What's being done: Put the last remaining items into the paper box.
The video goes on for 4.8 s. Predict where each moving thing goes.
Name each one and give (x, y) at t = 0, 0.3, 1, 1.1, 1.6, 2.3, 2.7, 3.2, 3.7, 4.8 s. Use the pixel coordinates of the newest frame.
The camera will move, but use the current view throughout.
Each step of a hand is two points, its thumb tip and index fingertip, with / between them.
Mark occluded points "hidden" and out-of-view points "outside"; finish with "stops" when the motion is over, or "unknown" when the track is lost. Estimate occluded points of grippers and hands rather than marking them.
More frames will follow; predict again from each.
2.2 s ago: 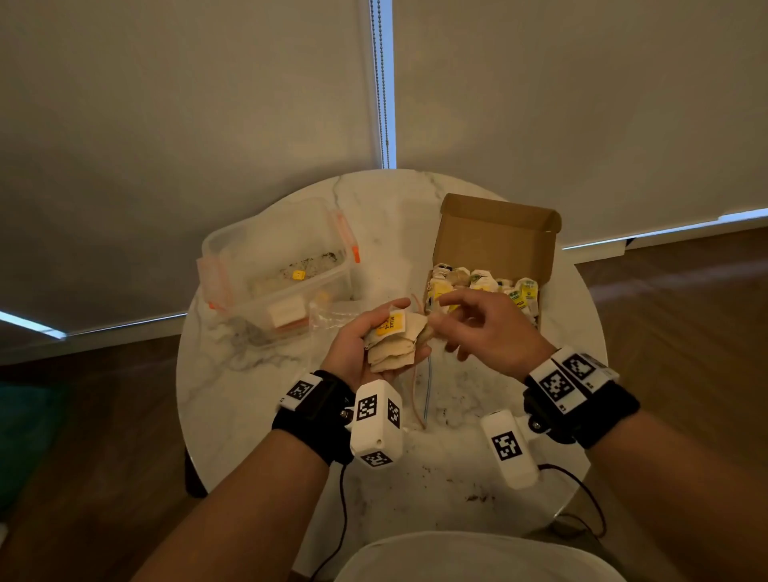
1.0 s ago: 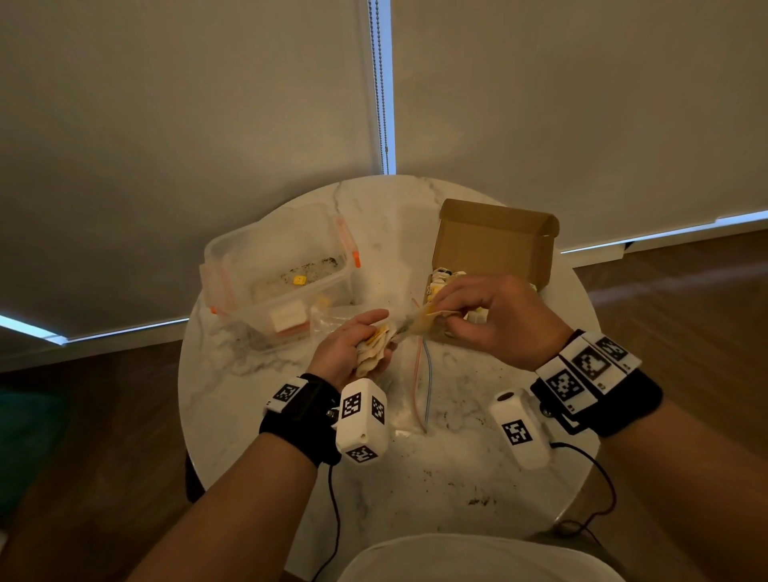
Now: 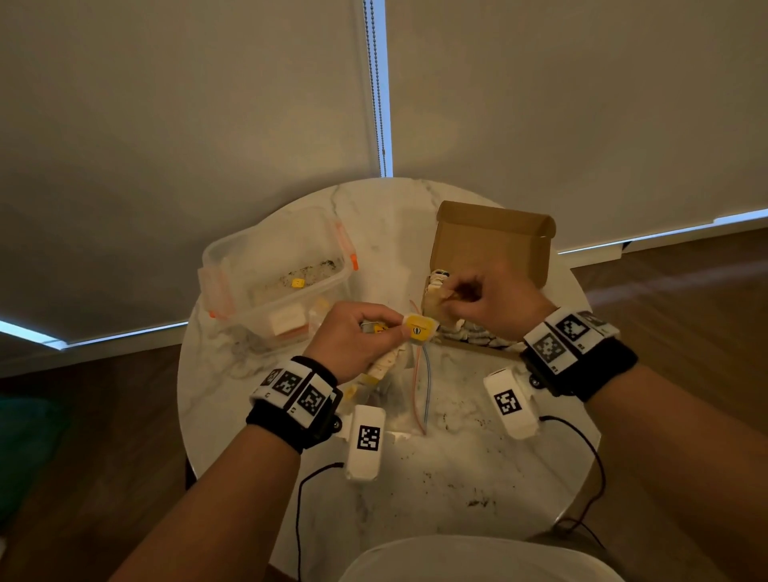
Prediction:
stack of white tea bags: (376, 332) (377, 328) (380, 329) (381, 327) (397, 333) (400, 348) (394, 348) (398, 340) (398, 345) (376, 322)
tea bag with yellow tag: (419, 328) (422, 320) (460, 296) (459, 295) hidden hidden hidden hidden hidden hidden
tea bag with yellow tag: hidden hidden hidden hidden (394, 316) (404, 292) (410, 311) (409, 327) (416, 326) (428, 297)
left hand: (405, 324)/(407, 323) (411, 322)/(410, 317) (402, 317)/(405, 311) (402, 312)/(403, 303) (408, 293)/(401, 288) (393, 351)/(403, 317) (399, 329)/(396, 312) (393, 318)/(402, 301) (394, 310)/(403, 302) (413, 313)/(412, 291)
right hand: (439, 305)/(435, 298) (421, 317)/(417, 311) (460, 291)/(459, 284) (462, 294)/(460, 281) (395, 301)/(394, 297) (416, 285)/(417, 283) (420, 304)/(416, 290) (414, 318)/(409, 303) (425, 312)/(425, 309) (441, 283)/(435, 284)

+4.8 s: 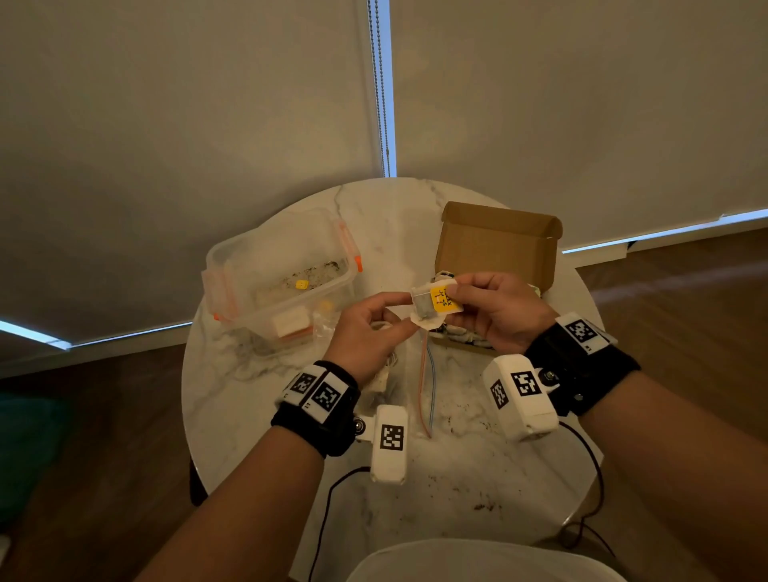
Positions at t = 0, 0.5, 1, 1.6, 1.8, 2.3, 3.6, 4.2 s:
stack of white tea bags: (382, 326) (381, 319) (361, 314) (378, 322) (376, 316) (367, 316) (386, 319) (391, 320)
tea bag with yellow tag: (434, 301) (435, 309) (447, 299) (421, 318) (428, 309) (509, 305) hidden hidden
white tea bag: hidden hidden hidden hidden hidden hidden (448, 296) (431, 318)
left hand: (419, 317)/(418, 295) (420, 316)/(418, 307) (397, 298)/(396, 295) (414, 313)/(415, 307) (412, 303)/(411, 298) (391, 290)/(399, 300) (386, 311)/(389, 298) (385, 303)/(391, 300)
right hand: (448, 287)/(441, 287) (441, 296)/(441, 297) (458, 294)/(455, 291) (415, 313)/(412, 292) (431, 307)/(431, 298) (514, 305)/(517, 298) (451, 293)/(450, 287) (432, 310)/(437, 302)

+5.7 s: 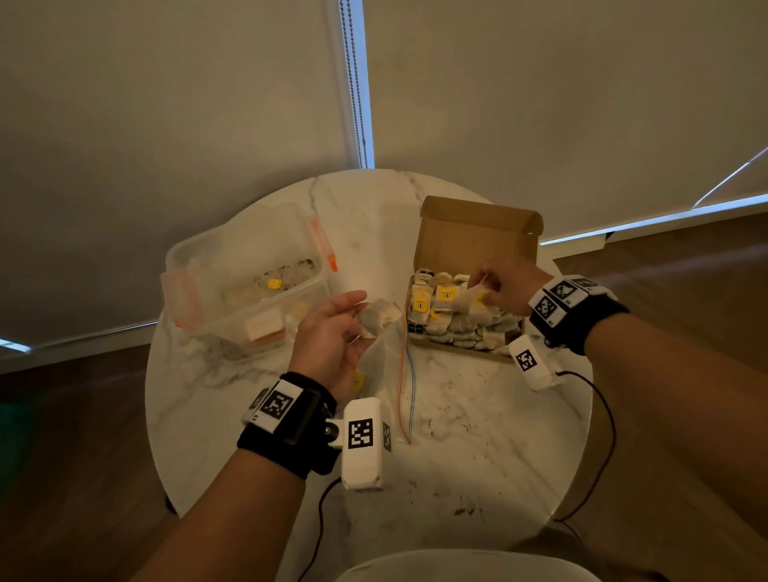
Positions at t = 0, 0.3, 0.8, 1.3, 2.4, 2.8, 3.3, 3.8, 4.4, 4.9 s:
clear plastic zip bag: (378, 372) (378, 372) (378, 372) (378, 372) (341, 359) (340, 362) (344, 359) (353, 357) (371, 374) (371, 374)
stack of white tea bags: (378, 318) (377, 317) (369, 316) (358, 341) hidden hidden hidden hidden (383, 343) (370, 358)
tea bag with yellow tag: hidden hidden hidden hidden hidden hidden hidden (407, 386) (408, 343) (397, 350)
left hand: (361, 330)/(367, 297) (377, 332)/(372, 294) (374, 325)/(374, 303) (343, 328)/(347, 325) (348, 409)/(342, 419) (339, 412)/(334, 423) (326, 400)/(323, 411) (355, 382)/(348, 393) (396, 345)/(403, 350) (375, 338)/(394, 342)
right hand: (482, 298)/(471, 287) (480, 300)/(466, 281) (382, 314)/(378, 308) (384, 329)/(385, 342) (363, 415)/(357, 403) (356, 415)/(357, 413) (361, 393)/(353, 393) (416, 380)/(405, 367) (394, 357)/(390, 330) (410, 340)/(411, 337)

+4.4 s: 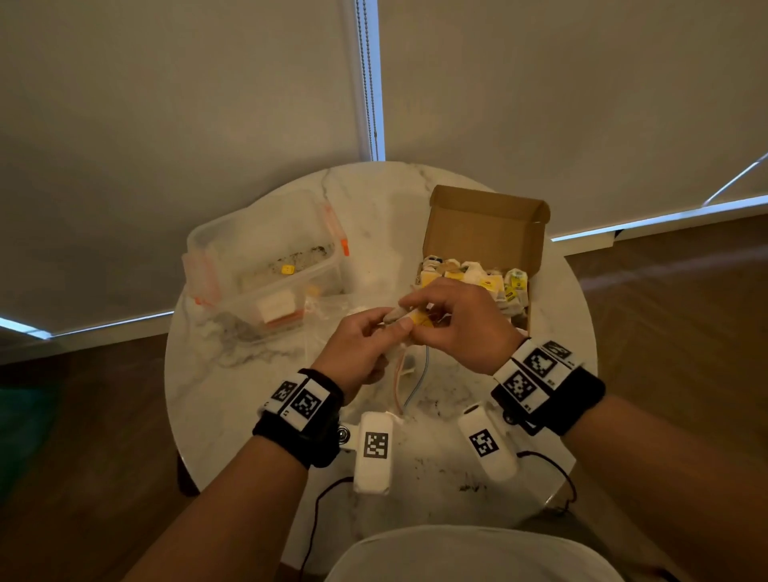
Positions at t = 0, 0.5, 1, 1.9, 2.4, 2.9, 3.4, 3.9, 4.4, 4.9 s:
stack of white tea bags: (394, 317) (381, 331) (377, 318) (372, 314) (391, 309) (389, 317) (388, 324) (396, 304) (385, 317) (386, 313)
tea bag with yellow tag: (418, 317) (406, 323) (422, 303) (405, 348) (420, 332) (463, 278) (499, 298) hidden hidden hidden
left hand: (406, 318)/(413, 324) (386, 312)/(404, 316) (380, 301)/(390, 296) (355, 281)/(374, 293) (399, 308)/(403, 311) (391, 306)/(412, 299) (384, 308)/(416, 295) (392, 306)/(400, 274) (398, 330)/(397, 290) (397, 341)/(401, 303)
right hand: (404, 329)/(400, 304) (420, 313)/(420, 310) (426, 301)/(426, 301) (407, 334)/(402, 329) (429, 321)/(425, 314) (469, 266)/(460, 255) (503, 284)/(497, 282) (454, 264)/(456, 272) (429, 291)/(426, 275) (438, 281)/(424, 286)

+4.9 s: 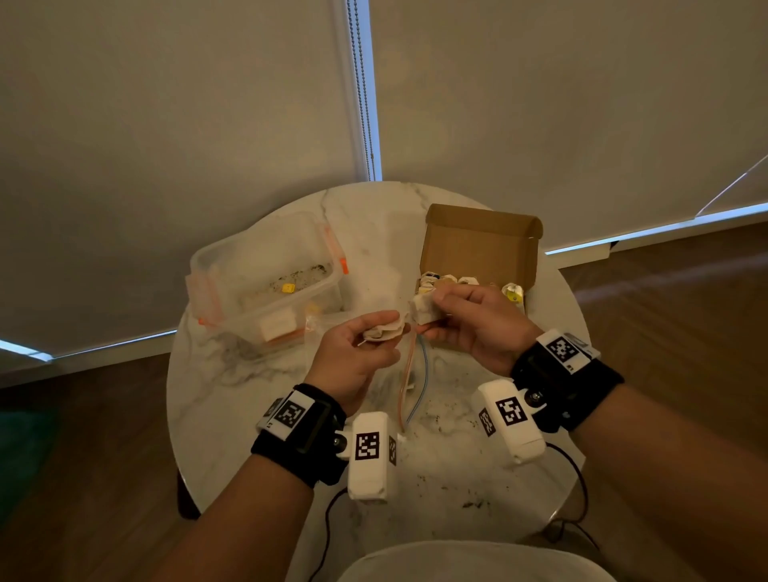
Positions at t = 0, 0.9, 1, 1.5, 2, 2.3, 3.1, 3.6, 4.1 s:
stack of white tea bags: (384, 330) (387, 319) (384, 318) (380, 315) (395, 337) (369, 335) (382, 346) (402, 343) (450, 295)
tea bag with yellow tag: (426, 308) (418, 313) (418, 314) (422, 323) (396, 317) (408, 326) (435, 350) (409, 351) (453, 293)
left hand: (396, 358)/(399, 321) (402, 325)/(408, 315) (400, 324)/(401, 311) (394, 317)/(396, 311) (399, 335)/(393, 305) (376, 333)/(373, 330) (384, 338)/(384, 335) (404, 343)/(409, 341) (389, 329)/(391, 322)
right hand: (434, 298)/(421, 303) (424, 316)/(415, 305) (415, 316)/(413, 305) (428, 297)/(419, 299) (401, 315)/(399, 307) (416, 329)/(415, 337) (444, 355)/(436, 338) (415, 353)/(411, 336) (457, 294)/(459, 287)

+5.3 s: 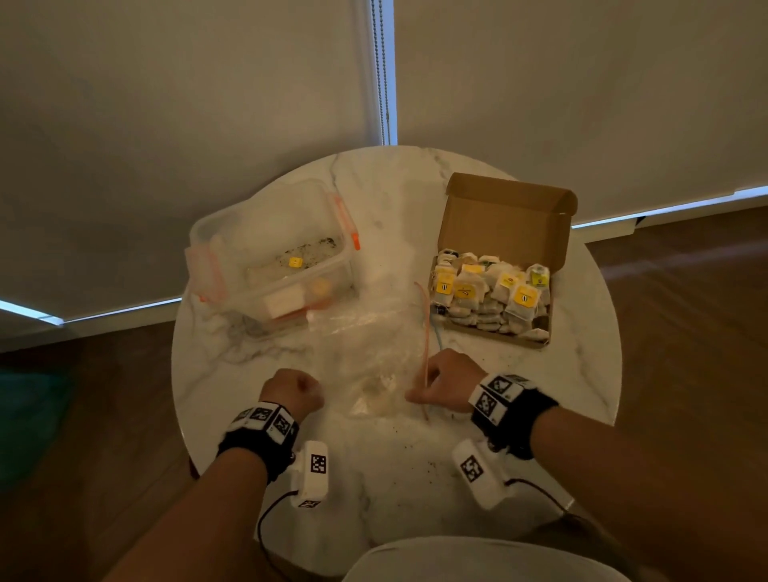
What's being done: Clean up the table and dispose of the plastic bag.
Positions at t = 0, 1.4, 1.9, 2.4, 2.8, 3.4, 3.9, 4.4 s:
clear plastic zip bag: (372, 354) (373, 351) (374, 357) (375, 361) (375, 379) (357, 351) (382, 330) (388, 340)
white tea bag: (376, 394) hidden (498, 275) hidden hidden hidden hidden hidden
left hand: (323, 398)/(318, 390) (300, 380)/(301, 387) (304, 391)/(301, 399) (340, 370)/(349, 338) (339, 422)/(344, 348) (347, 338)/(365, 342) (390, 346)/(382, 319) (410, 334)/(419, 333)
right hand: (403, 394)/(425, 393) (433, 353)/(434, 353) (500, 280)/(492, 262) (403, 367)/(401, 353) (410, 413)/(400, 365) (352, 363)/(351, 359) (411, 330)/(416, 322) (406, 357)/(397, 309)

